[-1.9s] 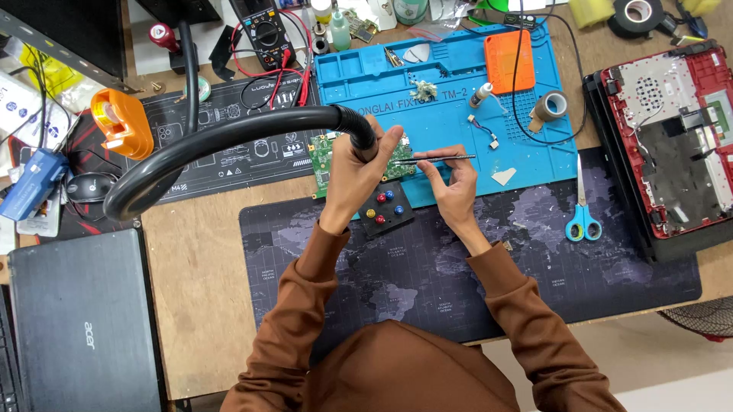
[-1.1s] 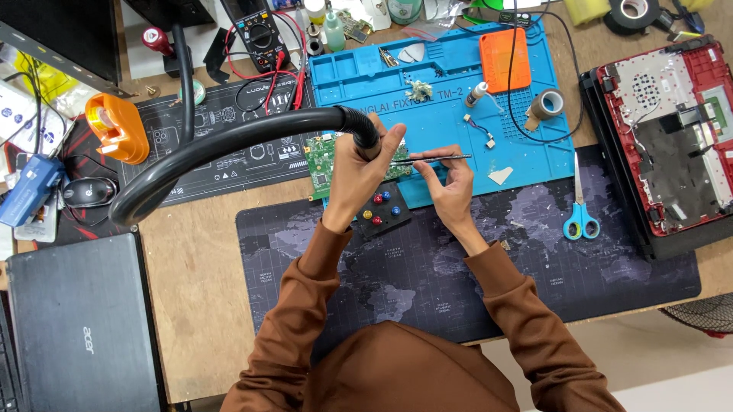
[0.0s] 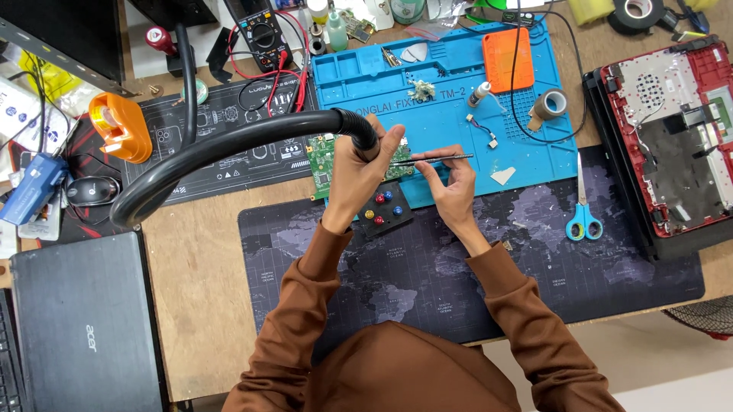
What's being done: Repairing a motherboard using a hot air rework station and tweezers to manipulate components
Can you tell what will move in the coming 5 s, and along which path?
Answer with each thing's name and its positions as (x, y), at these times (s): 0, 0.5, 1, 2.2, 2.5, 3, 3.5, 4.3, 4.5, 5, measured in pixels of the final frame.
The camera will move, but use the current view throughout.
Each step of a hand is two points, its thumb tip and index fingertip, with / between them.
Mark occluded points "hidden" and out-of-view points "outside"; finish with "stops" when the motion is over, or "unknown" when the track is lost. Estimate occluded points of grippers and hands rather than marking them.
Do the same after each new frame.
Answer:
right hand: (419, 160)/(425, 157) (417, 161)/(424, 157) (409, 169)/(415, 163) stops

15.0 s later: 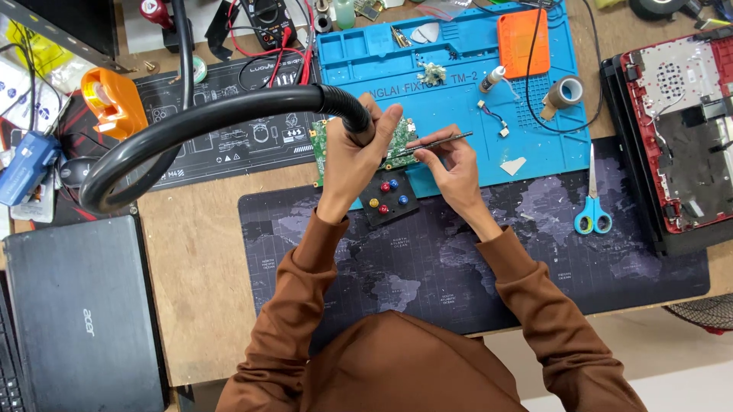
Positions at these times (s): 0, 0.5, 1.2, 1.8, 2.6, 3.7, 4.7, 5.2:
left hand: (397, 108)/(385, 140) (410, 105)/(394, 137) stops

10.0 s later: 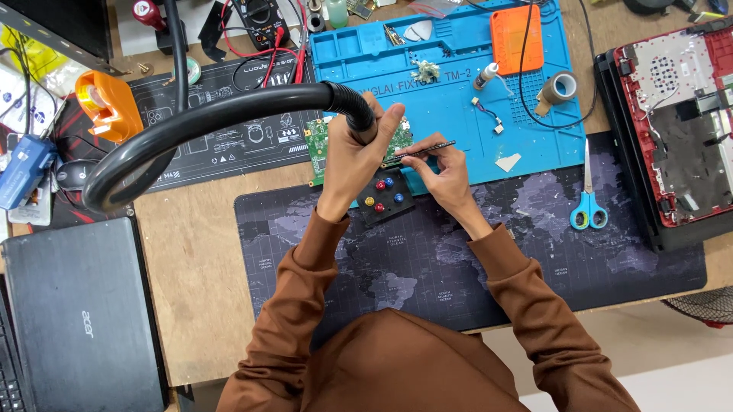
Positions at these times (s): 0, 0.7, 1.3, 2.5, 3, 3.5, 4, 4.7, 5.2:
black hot air gun with hose: (361, 121) (360, 122) (360, 123) (356, 121) (357, 123) (336, 128) (292, 148) (298, 148) (301, 147)
metal tweezers: (421, 151) (422, 150) (422, 150) (446, 128) (467, 148) stops
small flux syringe with white cap: (484, 77) (484, 77) (484, 77) (484, 77) (484, 77) (488, 69) (404, 149) (395, 155) (395, 155)
left hand: (399, 108)/(384, 140) (397, 107)/(382, 139) (397, 108)/(382, 139) (396, 106)/(382, 140) (399, 102)/(388, 134) (360, 100)/(354, 123) (293, 109)/(307, 140) (302, 111)/(312, 137) (307, 111)/(317, 137)
right hand: (399, 159)/(405, 152) (399, 158)/(406, 153) (399, 158)/(405, 153) (435, 134)/(425, 134) (476, 125)/(485, 113) (475, 79)/(487, 73) (406, 159)/(405, 143) (397, 161)/(403, 162) (396, 160)/(403, 164)

